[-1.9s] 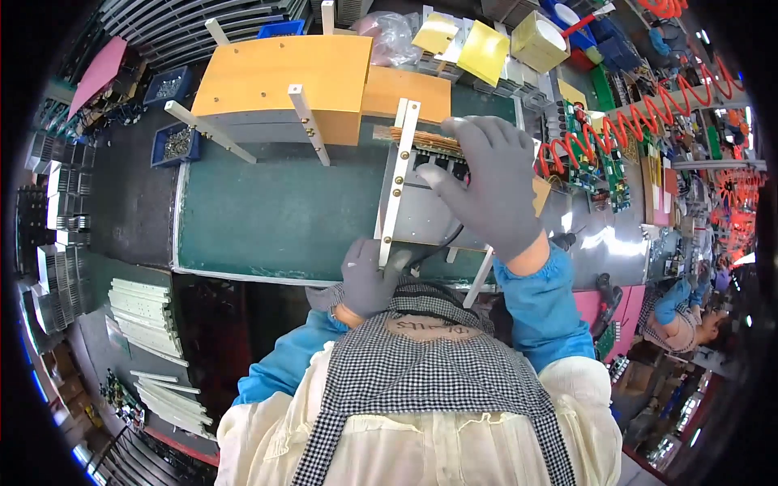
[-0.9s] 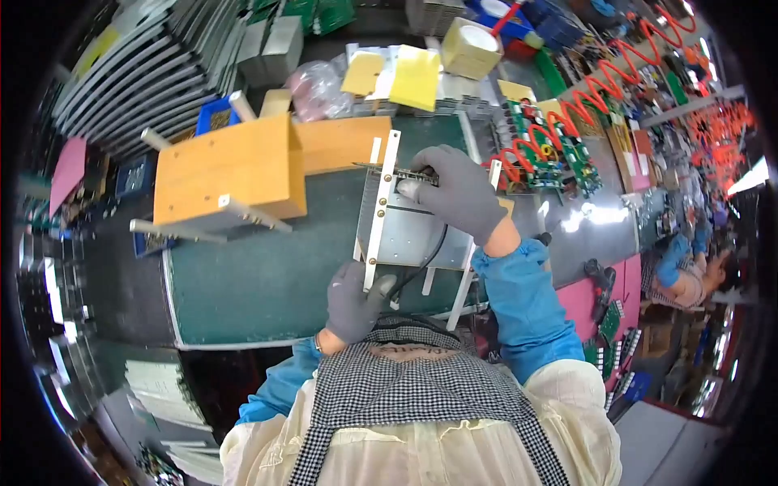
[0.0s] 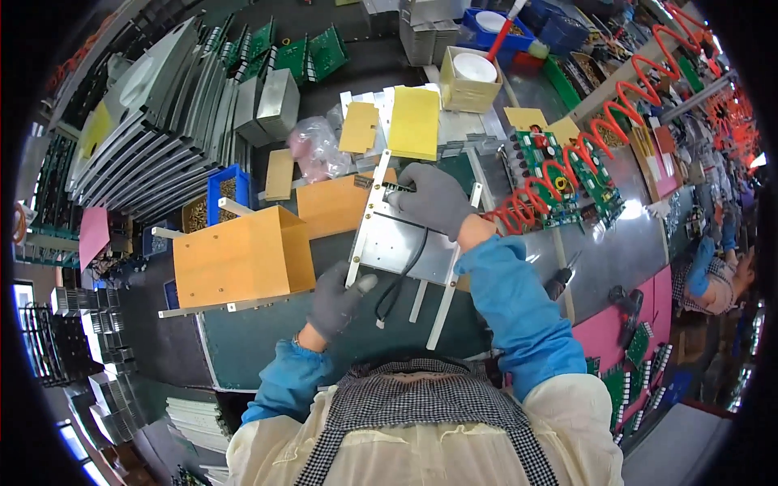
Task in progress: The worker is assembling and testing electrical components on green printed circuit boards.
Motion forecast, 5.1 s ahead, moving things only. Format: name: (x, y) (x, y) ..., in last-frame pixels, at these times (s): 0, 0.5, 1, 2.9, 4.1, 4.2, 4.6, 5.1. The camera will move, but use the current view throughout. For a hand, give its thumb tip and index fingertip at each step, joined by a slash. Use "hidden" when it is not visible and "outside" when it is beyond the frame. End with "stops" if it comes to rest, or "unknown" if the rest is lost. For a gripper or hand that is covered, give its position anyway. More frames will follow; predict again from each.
metal heatsink assembly with white rails, orange sheet and black cable: (410, 239) (404, 214) (405, 182) (383, 211) (395, 308) (400, 291) (401, 316) (420, 307)
left hand: (375, 280)/(365, 273) (373, 252)/(373, 251) (359, 197)/(367, 217) (401, 267)/(402, 251) (384, 357)/(375, 343) (376, 346)/(367, 336) (362, 330)/(356, 323) (375, 328)/(365, 320)
right hand: (395, 198)/(406, 185) (385, 178)/(388, 166) (379, 144)/(382, 141) (407, 156)/(402, 155) (434, 358)/(434, 338) (468, 342)/(471, 321) (426, 305)/(420, 281) (402, 285)/(417, 263)

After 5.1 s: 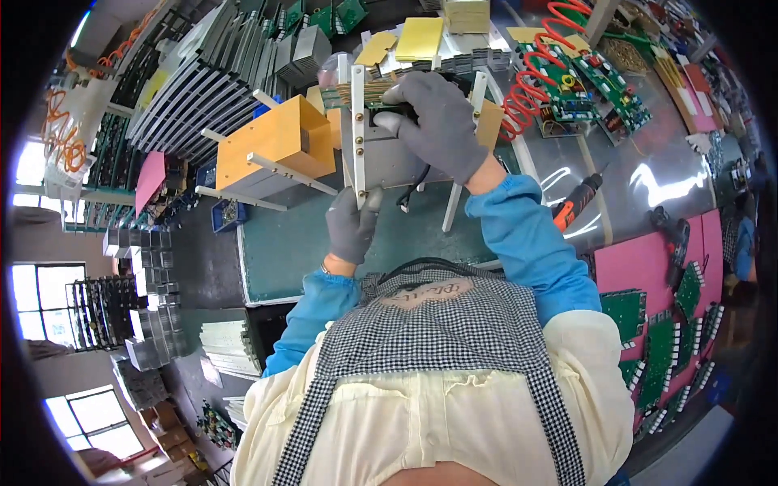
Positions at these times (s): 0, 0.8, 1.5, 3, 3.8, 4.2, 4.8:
metal heatsink assembly with white rails, orange sheet and black cable: (401, 143) (398, 140) (409, 131) (428, 150) (410, 185) stops
grey pneumatic screwdriver: hidden hidden (500, 182) (508, 202) stops
left hand: (377, 194)/(371, 191) (374, 188)/(370, 185) (371, 177)/(365, 177) (393, 160)/(369, 144) (465, 117)/(472, 92) (319, 116)/(334, 148) (362, 113)/(382, 137)
right hand: (381, 120)/(392, 100) (410, 108)/(417, 86) (511, 148)/(509, 144) (460, 199)/(451, 210) (531, 250)/(513, 250) (528, 236)/(517, 230) (593, 313)/(605, 309)

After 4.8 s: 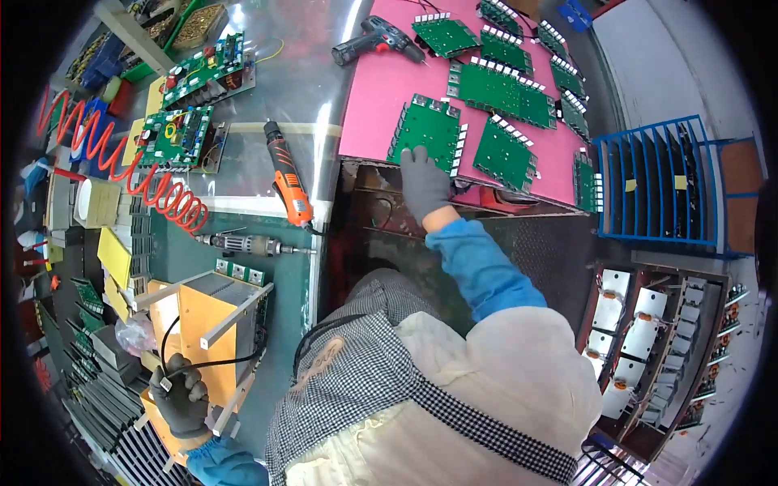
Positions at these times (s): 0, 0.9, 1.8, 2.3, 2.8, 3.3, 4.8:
green circuit board with copper strips, red capacitor and wires: (428, 132) (439, 34) (136, 331) (110, 364) (96, 449) hidden outside
left hand: (155, 365)/(175, 354) (158, 375)/(177, 355) (184, 390)/(198, 368) (183, 391)/(198, 371) unknown
right hand: (407, 171)/(408, 156) (489, 33)/(483, 21) (87, 328)/(90, 297) (77, 389)/(69, 364) unknown

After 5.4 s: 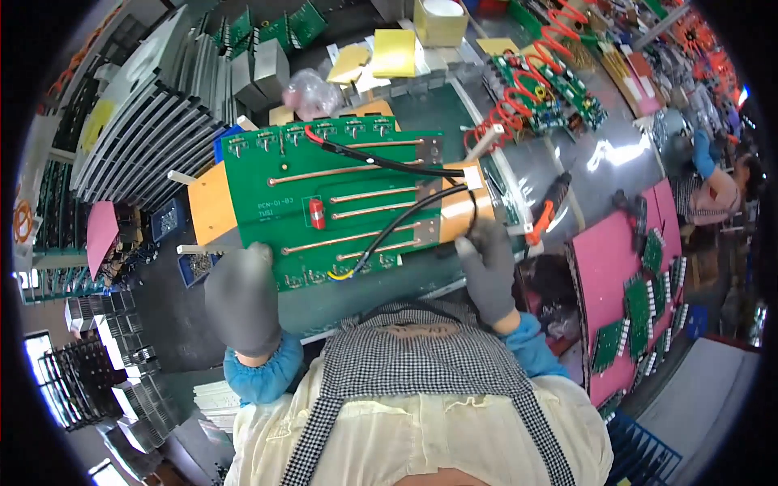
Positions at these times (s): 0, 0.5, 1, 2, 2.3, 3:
green circuit board with copper strips, red capacitor and wires: (334, 200) (279, 189) (258, 214) (378, 186) (396, 185) (400, 185)
left hand: (252, 248)/(270, 247) (202, 256)/(220, 253) (192, 282)/(213, 276) (296, 224)/(306, 228) (332, 203)/(333, 211) (346, 200)/(346, 204)
right hand: (463, 247)/(475, 222) (450, 238)/(458, 170) (396, 199)/(383, 160) (501, 167)/(490, 164) (507, 166)/(497, 161) (511, 171)/(499, 162)

